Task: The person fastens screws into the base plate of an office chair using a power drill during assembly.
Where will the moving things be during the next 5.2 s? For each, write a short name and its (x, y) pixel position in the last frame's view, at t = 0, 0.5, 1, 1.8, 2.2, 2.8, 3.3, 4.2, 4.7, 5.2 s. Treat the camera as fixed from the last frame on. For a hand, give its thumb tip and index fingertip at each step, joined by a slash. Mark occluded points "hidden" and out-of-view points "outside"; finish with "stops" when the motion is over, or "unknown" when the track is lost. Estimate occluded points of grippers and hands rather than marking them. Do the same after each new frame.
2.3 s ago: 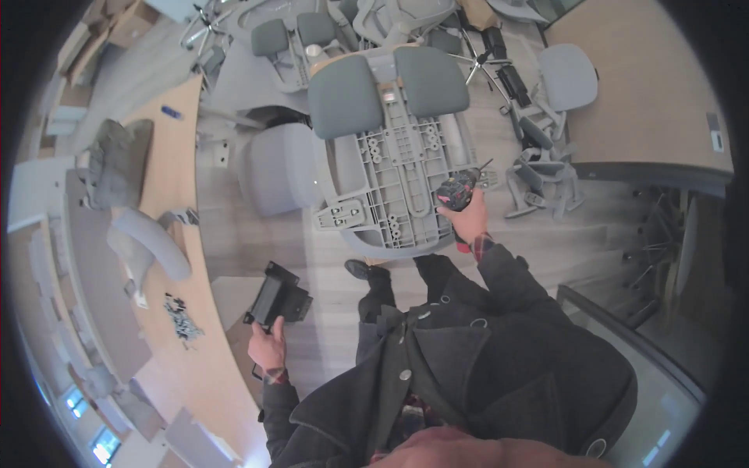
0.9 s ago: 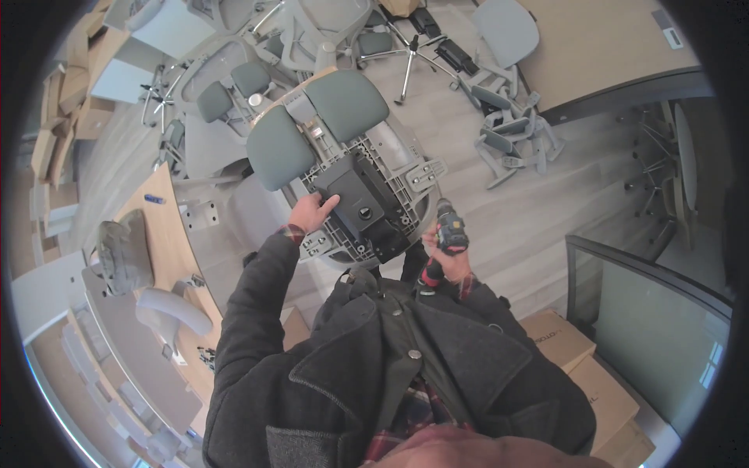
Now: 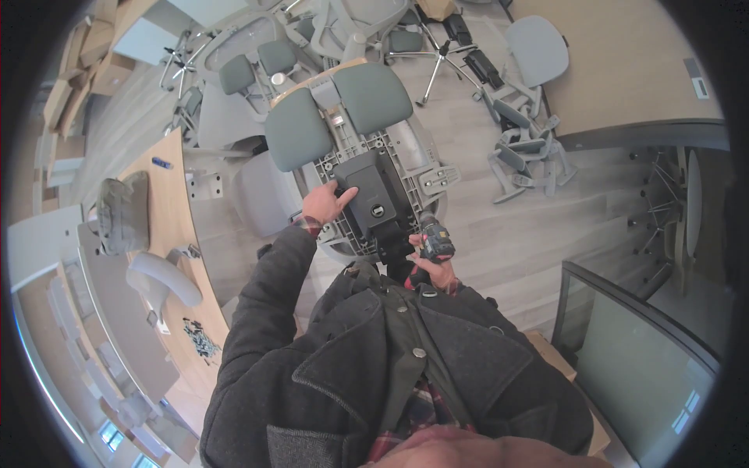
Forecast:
black and red cordless drill: (434, 241) (432, 242) (436, 240) (389, 240) (299, 287) (294, 294) (302, 289) (473, 231) (479, 238) (480, 245)
handful of silver screws: hidden hidden hidden hidden (217, 349) (216, 346) (212, 358) (311, 245) (382, 224) (404, 233)
left hand: (355, 188)/(337, 195) (356, 186)/(334, 196) (354, 190)/(332, 187) (228, 352)/(229, 349) (219, 346)/(215, 348) (224, 349)/(222, 346) (208, 355)/(208, 356) (306, 237)/(314, 231) (376, 209)/(382, 209) (402, 215)/(409, 216)
right hand: (413, 255)/(413, 239) (414, 261)/(411, 243) (418, 263)/(413, 242) (376, 240)/(371, 212) (287, 290)/(287, 262) (285, 295)/(282, 268) (295, 296)/(294, 264) (453, 251)/(453, 245) (468, 256)/(464, 242) (469, 270)/(467, 249)

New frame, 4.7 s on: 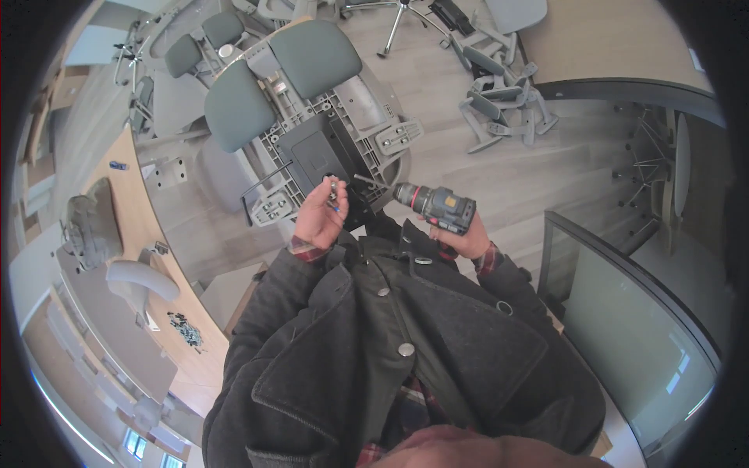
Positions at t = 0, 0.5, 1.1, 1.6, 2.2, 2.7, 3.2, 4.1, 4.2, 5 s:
black and red cordless drill: (442, 207) (445, 214) (417, 226) (405, 206) (387, 207) (392, 199) (383, 218) (345, 249) (342, 250) (338, 241)
handful of silver screws: (334, 197) (361, 203) (384, 210) (377, 217) (368, 226) (339, 237) (318, 231) hidden hidden hidden
silver screw: hidden (365, 190) (382, 189) (373, 182) (365, 180) (366, 183) hidden hidden hidden hidden
left hand: (324, 182)/(332, 181) (356, 183)/(365, 184) (371, 188)/(386, 189) (379, 187)/(385, 182) (372, 219)/(378, 214) (344, 218)/(351, 216) (305, 217)/(316, 213) (320, 215)/(321, 223) (316, 216)/(322, 224) (320, 210)/(327, 215)
right hand: (430, 228)/(426, 212) (433, 242)/(430, 219) (428, 242)/(418, 217) (415, 219)/(411, 201) (400, 213)/(400, 203) (406, 209)/(402, 198) (391, 235)/(381, 222) (361, 255)/(354, 237) (359, 255)/(354, 239) (353, 250)/(346, 228)

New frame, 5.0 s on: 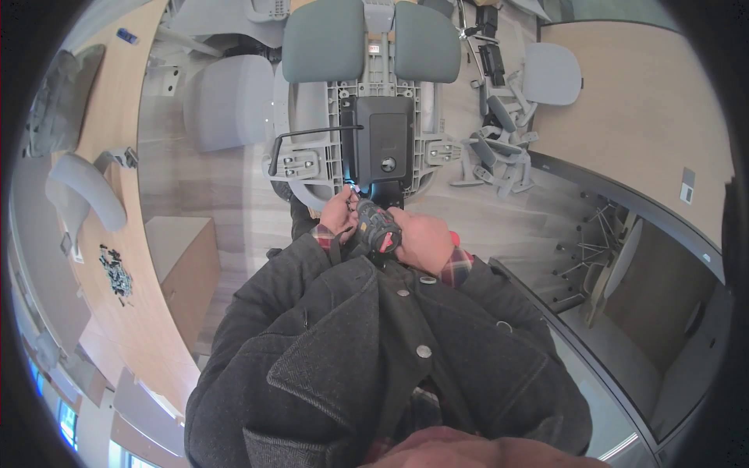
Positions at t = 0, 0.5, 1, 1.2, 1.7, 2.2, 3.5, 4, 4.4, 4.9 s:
black and red cordless drill: (378, 228) (367, 226) (373, 218) (401, 202) (456, 196) (451, 197) (375, 145) (372, 117) (374, 103) (402, 92)
silver screw: hidden hidden hidden hidden (328, 146) (329, 155) (345, 116) (347, 113) (345, 107) (345, 105)
left hand: (344, 187)/(353, 196) (357, 202)/(347, 190) (348, 195)/(344, 207) (332, 185)/(341, 184) (335, 147)/(346, 145) (334, 147)/(352, 151) (340, 123)/(344, 110) (342, 123)/(354, 120) (329, 145)/(338, 139) (324, 132)/(324, 128)
right hand: (393, 243)/(390, 218) (390, 235)/(391, 222) (393, 231)/(392, 214) (400, 222)/(396, 191) (447, 223)/(443, 216) (446, 229)/(435, 199) (386, 164)/(384, 140) (387, 137)/(387, 129) (392, 124)/(392, 122) (412, 121)/(417, 112)

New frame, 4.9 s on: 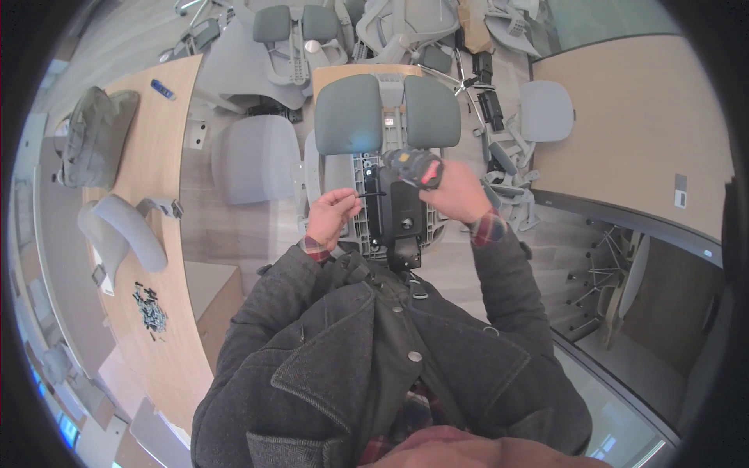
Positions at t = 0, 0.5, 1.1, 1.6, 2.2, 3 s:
black and red cordless drill: (417, 168) (479, 223) (490, 245) (477, 207) (461, 186) (458, 172)
silver screw: (355, 199) (395, 189) (439, 194) (437, 178) (424, 170) (437, 170)
left hand: (355, 200)/(355, 196) (386, 180)/(392, 181) (435, 188)/(439, 193) (439, 178)/(445, 181) (427, 175)/(436, 170) (433, 239)/(431, 200)
right hand: (425, 192)/(429, 184) (467, 252)/(463, 229) (487, 250)/(489, 234) (474, 224)/(477, 220) (467, 196)/(472, 200) (472, 188)/(472, 190)

